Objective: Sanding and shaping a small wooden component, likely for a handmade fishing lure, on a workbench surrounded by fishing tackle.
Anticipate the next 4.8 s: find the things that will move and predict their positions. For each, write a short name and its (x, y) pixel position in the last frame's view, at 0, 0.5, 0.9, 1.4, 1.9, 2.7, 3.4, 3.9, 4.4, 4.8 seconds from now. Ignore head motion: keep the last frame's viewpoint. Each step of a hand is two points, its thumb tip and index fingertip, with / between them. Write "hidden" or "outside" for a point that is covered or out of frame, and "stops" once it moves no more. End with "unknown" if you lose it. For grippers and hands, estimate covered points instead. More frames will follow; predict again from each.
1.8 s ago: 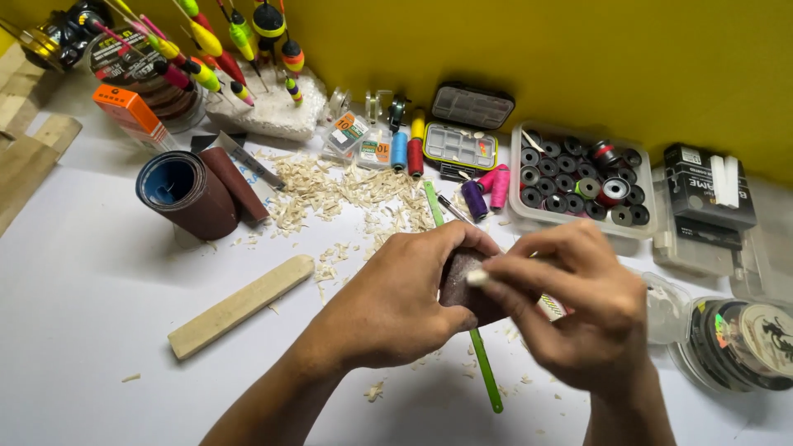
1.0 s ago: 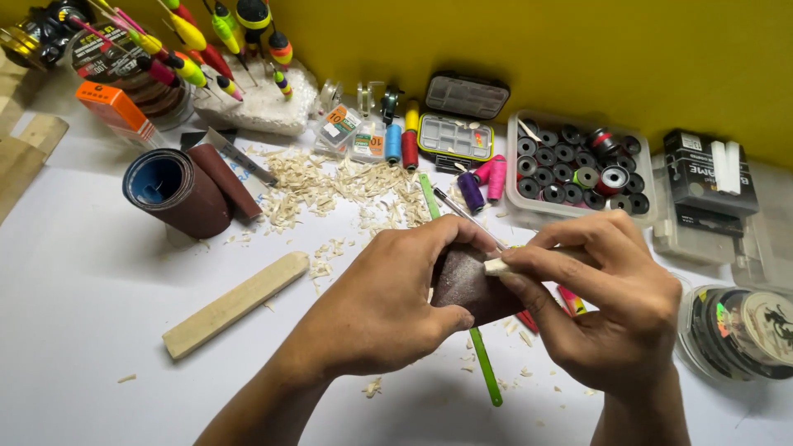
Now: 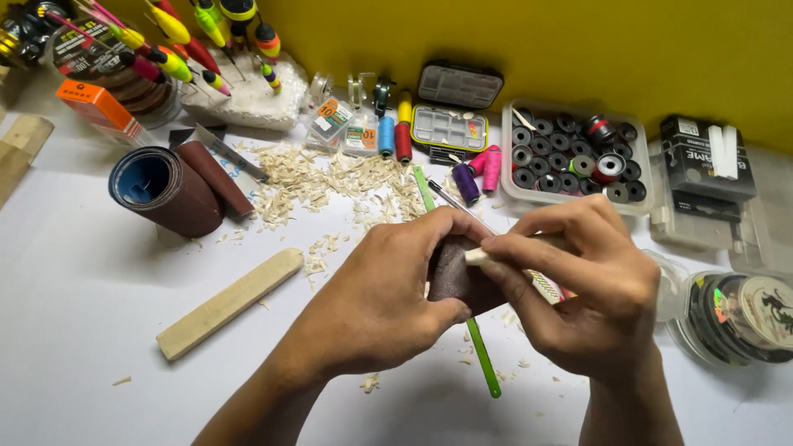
small carved wooden lure blank: (483, 256) (487, 258) (459, 285) (459, 287) (466, 280) (489, 268) (488, 259) (537, 268) (534, 270) (529, 269)
curled piece of brown sandpaper: (462, 276) (465, 276) (456, 265) (456, 264) (452, 265) (467, 282) (466, 278) (482, 297) (486, 306) (483, 286)
left hand: (452, 304)/(488, 251) (458, 309)/(492, 251) (464, 301)/(494, 257) (460, 301)/(495, 254) (465, 302)/(495, 260) (463, 311)/(503, 263) (461, 309)/(493, 254) (513, 291)/(499, 267) (508, 266)/(518, 273) (503, 297)/(512, 262)
right hand: (480, 254)/(488, 242) (487, 256)/(493, 242) (462, 289)/(466, 270) (461, 291)/(465, 274) (469, 285)/(471, 269) (495, 264)/(500, 253) (486, 259)/(496, 245) (534, 258)/(530, 261) (550, 263)/(537, 257) (552, 256)/(524, 260)

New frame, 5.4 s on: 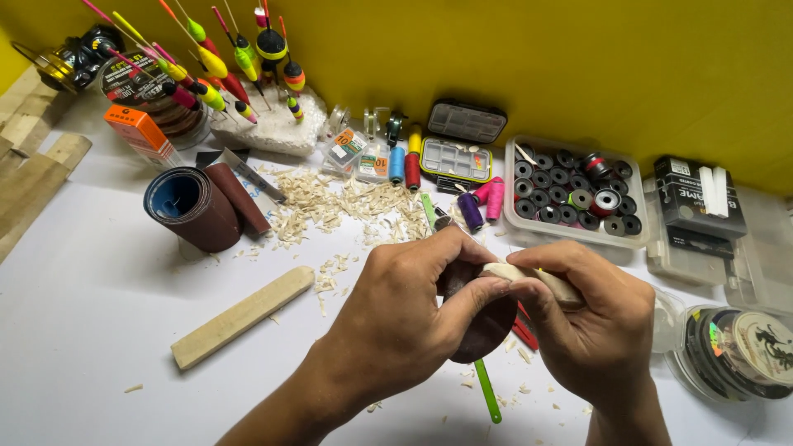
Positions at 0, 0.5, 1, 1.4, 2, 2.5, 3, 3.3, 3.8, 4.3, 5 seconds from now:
small carved wooden lure blank: (530, 279) (523, 278) (490, 268) (465, 290) (495, 271) (494, 277) (490, 288) (482, 294) (481, 292) (493, 280) (502, 273)
curled piece of brown sandpaper: (478, 310) (473, 284) (471, 282) (468, 268) (474, 284) (474, 286) (474, 284) (475, 277) (477, 275) (480, 293) (486, 290)
left hand: (512, 284)/(496, 276) (489, 293)/(494, 260) (474, 287)/(488, 255) (450, 305)/(488, 254) (469, 297)/(486, 256) (473, 300)/(492, 263) (472, 307)/(494, 268) (456, 306)/(496, 267) (458, 310)/(502, 259) (486, 308)/(506, 270) (491, 307)/(509, 269)
right hand: (521, 287)/(517, 264) (514, 274)/(510, 261) (503, 274)/(495, 259) (476, 293)/(470, 280) (510, 264)/(505, 265) (500, 278)/(504, 269) (496, 283)/(499, 278) (475, 297)/(478, 297) (477, 295)/(477, 293) (495, 281)/(496, 278) (511, 269)/(511, 266)

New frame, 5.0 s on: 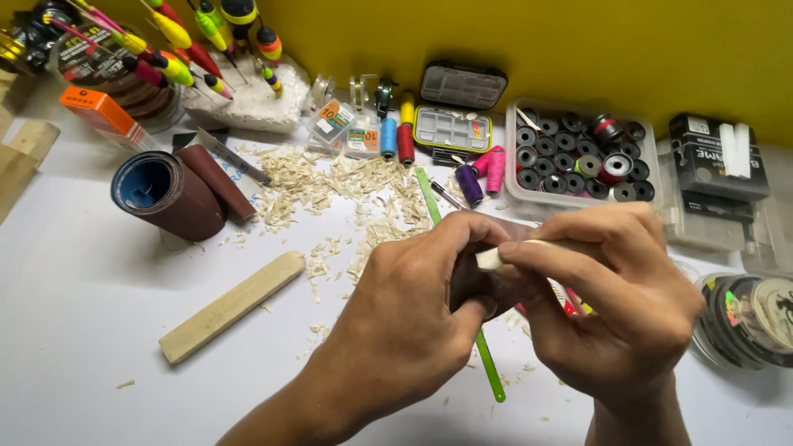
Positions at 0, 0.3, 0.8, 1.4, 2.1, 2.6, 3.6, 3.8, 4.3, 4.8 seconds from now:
small carved wooden lure blank: (498, 256) (483, 277) (485, 274) (479, 286) (482, 279) (512, 246) (484, 282) (483, 285) (478, 282) (501, 262)
curled piece of brown sandpaper: (481, 275) (471, 264) (474, 261) (473, 262) (473, 260) (480, 272) (475, 258) (474, 260) (477, 255) (481, 272)
left hand: (487, 293)/(506, 251) (479, 299)/(502, 245) (488, 290)/(500, 246) (483, 296)/(498, 248) (479, 295)/(503, 245) (481, 301)/(502, 239) (478, 301)/(505, 237) (478, 306)/(504, 239) (474, 299)/(504, 236) (495, 302)/(511, 253)
right hand: (508, 251)/(508, 248) (486, 275)/(481, 275) (493, 271)/(495, 264) (489, 280)/(484, 273) (487, 273)/(493, 262) (523, 236)/(529, 235) (478, 284)/(480, 277) (475, 294)/(476, 283) (472, 284)/(475, 279) (510, 260)/(512, 252)

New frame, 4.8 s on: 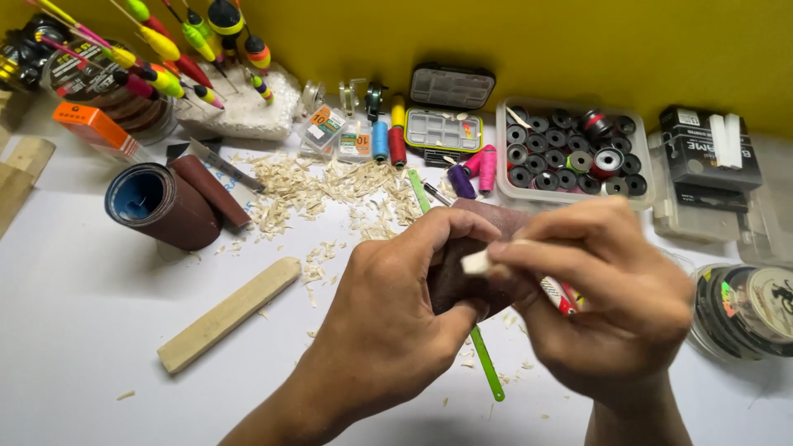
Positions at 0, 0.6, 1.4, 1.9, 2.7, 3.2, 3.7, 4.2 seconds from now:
small carved wooden lure blank: (486, 260) (474, 278) (486, 269) (488, 273) (551, 292) (536, 303) (515, 281) (506, 267)
curled piece of brown sandpaper: (467, 270) (461, 258) (461, 270) (455, 273) (468, 288) (466, 316) (455, 295) (459, 284)
left hand: (482, 299)/(496, 251) (471, 299)/(490, 236) (463, 308)/(493, 239) (482, 299)/(494, 247) (500, 310)/(504, 274) (528, 311)/(527, 288) (519, 294)/(501, 271) (442, 295)/(493, 211)
right hand: (494, 258)/(496, 250) (470, 283)/(470, 276) (487, 270)/(492, 259) (496, 270)/(495, 256) (555, 308)/(542, 269) (571, 288)/(538, 283) (543, 284)/(519, 262) (508, 273)/(501, 243)

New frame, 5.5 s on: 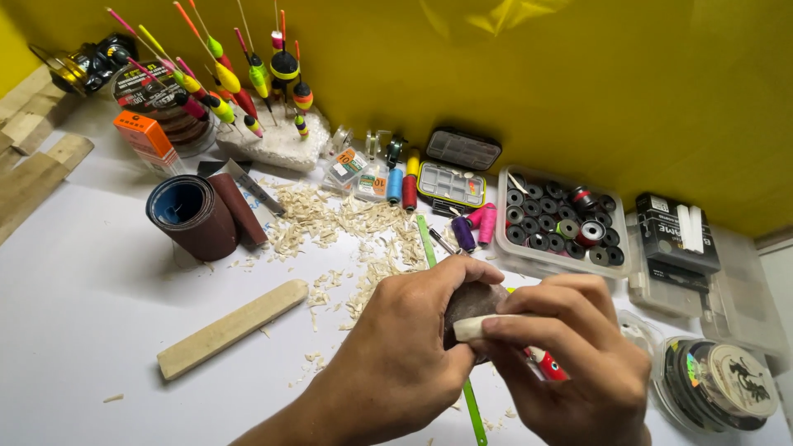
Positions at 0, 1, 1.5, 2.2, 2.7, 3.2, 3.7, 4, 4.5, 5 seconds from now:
small carved wooden lure blank: (481, 327) (611, 310) (581, 329) (554, 325) (549, 311) (551, 321) (581, 321) (576, 297) (525, 304) (514, 315)
curled piece of brown sandpaper: (471, 307) (479, 321) (486, 327) (481, 313) (488, 290) (480, 306) (479, 355) (472, 322) (470, 315) (473, 306)
left hand: (471, 345)/(499, 286) (491, 328)/(519, 270) (455, 354)/(514, 281) (436, 308)/(483, 255) (433, 310)/(482, 263) (434, 314)/(483, 262) (483, 363)/(515, 303) (473, 322)/(495, 292) (477, 324)/(500, 285) (464, 334)/(500, 288)
right hand: (481, 330)/(489, 324) (572, 321)/(561, 247) (520, 325)/(526, 323) (511, 318)/(499, 304) (521, 302)/(519, 293) (504, 327)/(504, 317) (521, 322)/(522, 316) (569, 313)/(576, 264) (505, 314)/(503, 294) (484, 328)/(495, 306)

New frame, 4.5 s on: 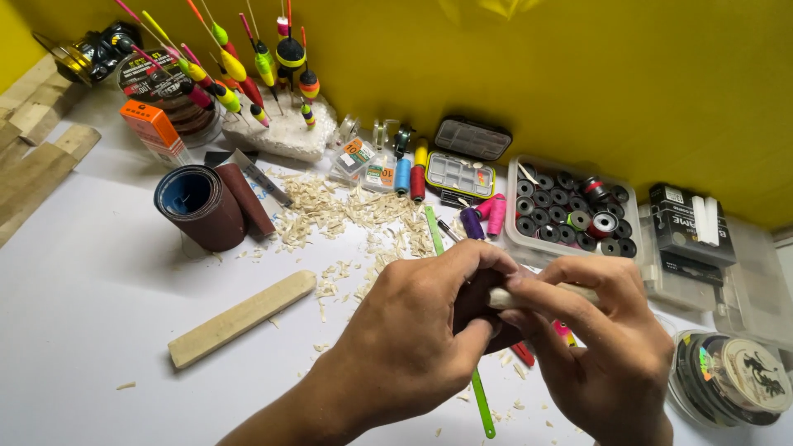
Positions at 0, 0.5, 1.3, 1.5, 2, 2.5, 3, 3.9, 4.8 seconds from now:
small carved wooden lure blank: (539, 296) (527, 307) (528, 294) (518, 300) (526, 301) (525, 310) (575, 315) (514, 258) (525, 259)
curled piece of brown sandpaper: (483, 307) (487, 299) (494, 309) (489, 309) (493, 316) (489, 311) (494, 301) (487, 270) (492, 273)
left hand: (490, 317)/(514, 277) (476, 327)/(515, 280) (483, 323)/(517, 283) (483, 324)/(512, 281) (493, 328)/(519, 285) (492, 328)/(528, 285) (487, 327)/(531, 273) (505, 284)/(521, 243) (519, 300)/(533, 246)
right hand: (519, 307)/(516, 286) (496, 321)/(508, 298) (519, 295)/(543, 284) (511, 303)/(532, 286) (523, 303)/(544, 286) (515, 313)/(537, 290) (547, 311)/(570, 284) (514, 264)/(511, 245) (516, 262)/(512, 250)

